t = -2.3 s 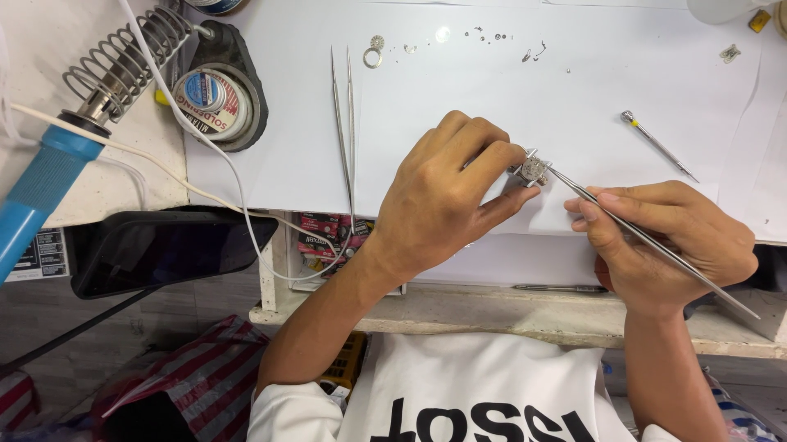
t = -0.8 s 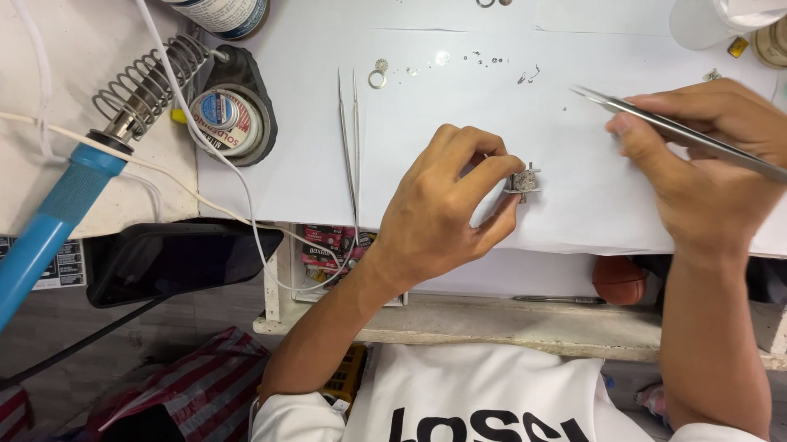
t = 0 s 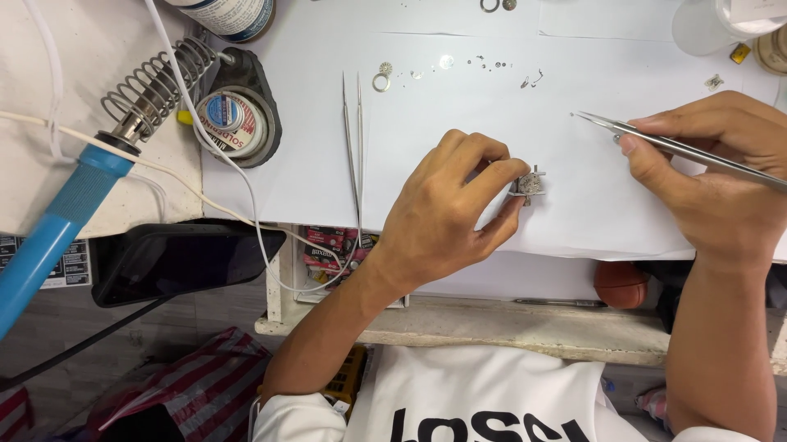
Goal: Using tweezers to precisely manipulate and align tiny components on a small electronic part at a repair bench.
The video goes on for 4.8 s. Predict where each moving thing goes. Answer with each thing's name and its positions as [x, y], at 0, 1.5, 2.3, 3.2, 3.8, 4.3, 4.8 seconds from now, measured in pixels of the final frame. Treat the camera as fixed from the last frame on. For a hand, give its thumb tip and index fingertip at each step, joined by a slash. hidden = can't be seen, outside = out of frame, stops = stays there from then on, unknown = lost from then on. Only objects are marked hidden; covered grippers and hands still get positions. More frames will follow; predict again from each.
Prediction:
steel tweezers: [689, 151] [685, 153] [692, 152] [688, 155] [647, 264] [633, 264] [638, 264]
tiny round watch part: [572, 114] [572, 114] [572, 114] [575, 121] [549, 185] hidden hidden
left hand: [511, 189]/[518, 176] [514, 188]/[520, 175] [515, 189]/[521, 177] [514, 188]/[519, 178] [538, 198]/[516, 183] stops
right hand: [623, 124]/[647, 124] [614, 124]/[640, 124] [621, 124]/[647, 126] [617, 130]/[645, 132] [590, 214]/[609, 223] [576, 214]/[595, 223] [579, 216]/[600, 222]

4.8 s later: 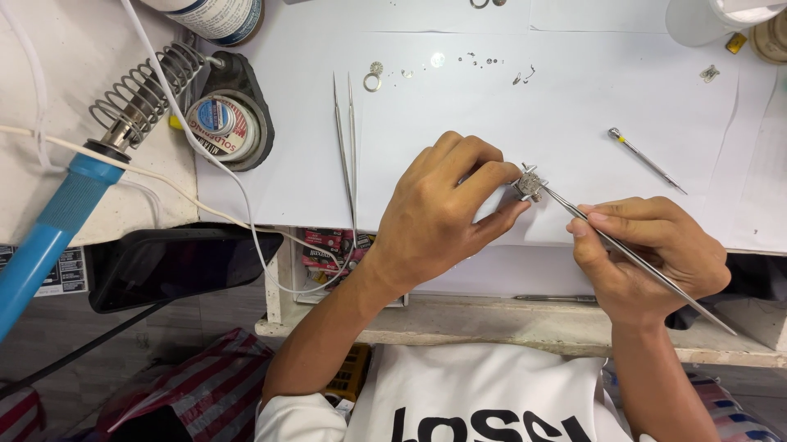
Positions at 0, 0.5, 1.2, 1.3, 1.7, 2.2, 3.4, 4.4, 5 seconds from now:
steel tweezers: [637, 259] [638, 260] [646, 257] [652, 252] [699, 273] [752, 100] [668, 126] [658, 235] [648, 232]
watch movement in metal holder: [529, 184] [529, 184] [531, 185] [535, 182] [550, 181] [553, 188] [535, 182] [530, 175] [527, 175]
tiny bent wire spring: [532, 70] [532, 70] [532, 70] [532, 70] [532, 70] [532, 70] [533, 76] [523, 180] hidden
left hand: [529, 190]/[511, 179] [525, 189]/[514, 177] [525, 191]/[514, 176] [525, 187]/[519, 172] [535, 188]/[542, 173] [533, 196]/[544, 179] [519, 189]/[524, 172] [520, 186]/[522, 139] [518, 186]/[516, 141]
right hand: [576, 212]/[597, 218] [579, 211]/[600, 220] [587, 213]/[618, 216] [599, 203]/[631, 209] [640, 222]/[679, 233] [651, 90]/[678, 73] [601, 110]/[602, 110] [587, 213]/[606, 210] [583, 213]/[603, 212]

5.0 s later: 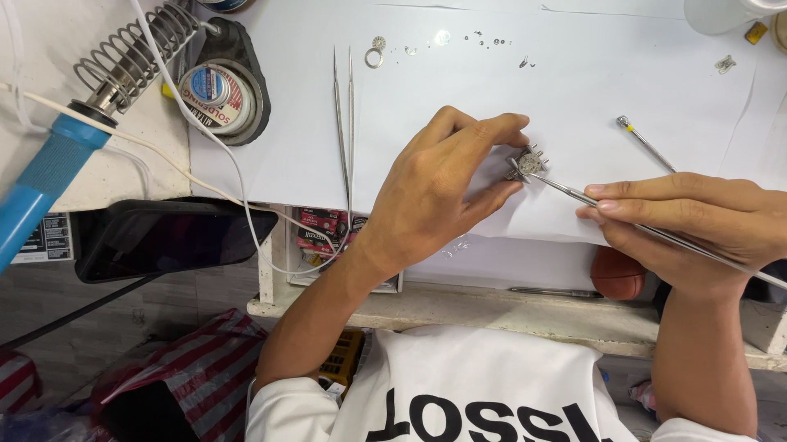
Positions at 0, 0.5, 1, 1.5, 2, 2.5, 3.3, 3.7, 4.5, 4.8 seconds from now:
steel tweezers: [652, 230] [651, 230] [654, 230] [665, 243] [649, 248] [651, 251] [652, 244] [655, 243] [624, 256] [622, 255]
left hand: [520, 175]/[520, 127] [519, 175]/[518, 124] [521, 175]/[518, 127] [538, 206]/[523, 143] [528, 180]/[520, 147] [528, 180]/[521, 145] [531, 181]/[519, 147] [531, 181]/[520, 147] [502, 149]/[525, 140] [503, 152]/[525, 140]
right hand: [585, 206]/[606, 207] [587, 204]/[606, 204] [583, 206]/[610, 204] [598, 227]/[634, 211] [584, 206]/[606, 220] [586, 204]/[606, 216] [583, 198]/[609, 211] [588, 200]/[614, 213] [577, 223]/[596, 220] [573, 218]/[592, 219]

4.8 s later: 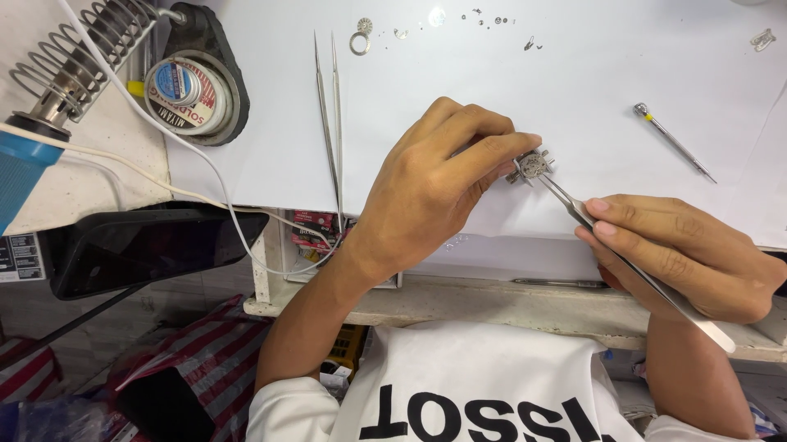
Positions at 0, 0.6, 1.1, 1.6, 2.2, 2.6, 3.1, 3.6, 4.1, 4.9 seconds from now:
steel tweezers: [636, 262] [631, 261] [630, 260] [629, 262] [621, 265] [612, 264] stops
left hand: [504, 148]/[529, 137] [503, 147]/[531, 139] [500, 145]/[531, 137] [505, 150]/[525, 141] [505, 148]/[516, 151] [506, 150]/[516, 149] [500, 149]/[513, 152] [500, 148]/[513, 150] [498, 149]/[514, 155] [494, 146]/[513, 156]
right hand: [582, 219]/[603, 223] [583, 222]/[597, 227] [582, 219]/[599, 226] [580, 220]/[597, 230] [589, 233]/[590, 237] [589, 235]/[581, 236] [594, 237]/[580, 238] [592, 230]/[576, 237] [589, 232]/[577, 238] [593, 241]/[580, 239]

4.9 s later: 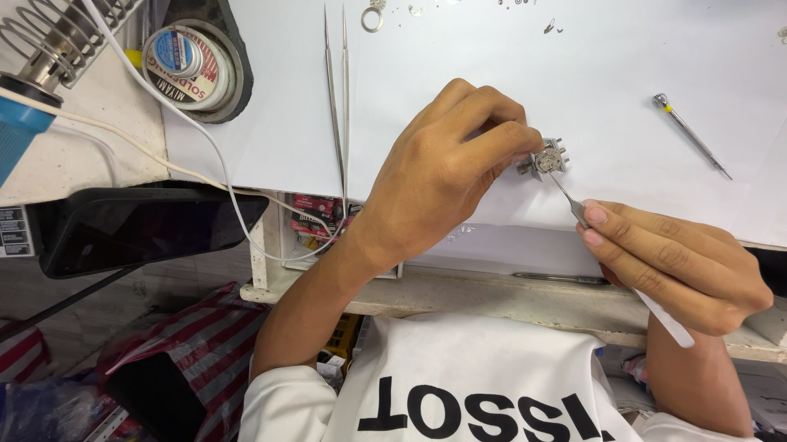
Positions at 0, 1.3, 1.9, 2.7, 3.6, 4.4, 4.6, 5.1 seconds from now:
steel tweezers: [620, 259] [619, 260] [621, 260] [606, 263] [608, 267] [621, 252] [645, 264] [588, 267]
watch movement in metal holder: [547, 160] [550, 161] [548, 159] [536, 136] [534, 136] [529, 133] [516, 127] [514, 124]
left hand: [510, 133]/[531, 143] [544, 170]/[541, 136] [543, 167]/[538, 139] [531, 150]/[525, 124] [529, 151]/[521, 128] [519, 150]/[517, 129] [497, 142]/[504, 115] [484, 165]/[493, 187]
right hand: [607, 234]/[593, 232] [606, 242]/[592, 233] [611, 245]/[594, 234] [577, 226]/[577, 235] [575, 216]/[581, 233] [638, 210]/[582, 222] [588, 214]/[612, 218] [580, 217]/[570, 224]

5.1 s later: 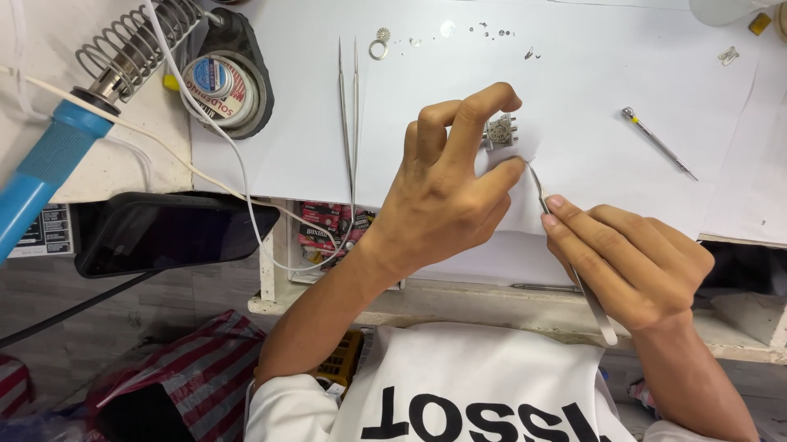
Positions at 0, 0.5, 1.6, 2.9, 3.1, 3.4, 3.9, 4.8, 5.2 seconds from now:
steel tweezers: [572, 254] [644, 239] [615, 260] [567, 249] [565, 247] [575, 250] [567, 244] [556, 244] [556, 245]
watch movement in metal holder: [499, 133] [496, 132] [503, 139] [504, 143] [504, 143] [502, 143] [513, 147] stops
tiny bent wire spring: [528, 171] [528, 171] [528, 171] [526, 158] [524, 155] [533, 157] hidden hidden hidden
left hand: [475, 169]/[484, 187] [472, 151]/[520, 127] [500, 144]/[505, 120] [505, 145]/[503, 132] [503, 146]/[503, 132] [507, 144]/[502, 130] [519, 157]/[500, 117] [523, 163]/[498, 127] [522, 167]/[500, 126]
right hand: [561, 210]/[553, 218] [590, 207]/[610, 199] [570, 209]/[580, 231] [566, 202]/[550, 219] [569, 196]/[546, 212] [563, 201]/[556, 221] [564, 206]/[545, 216] [558, 212]/[536, 217] [557, 213]/[535, 218]

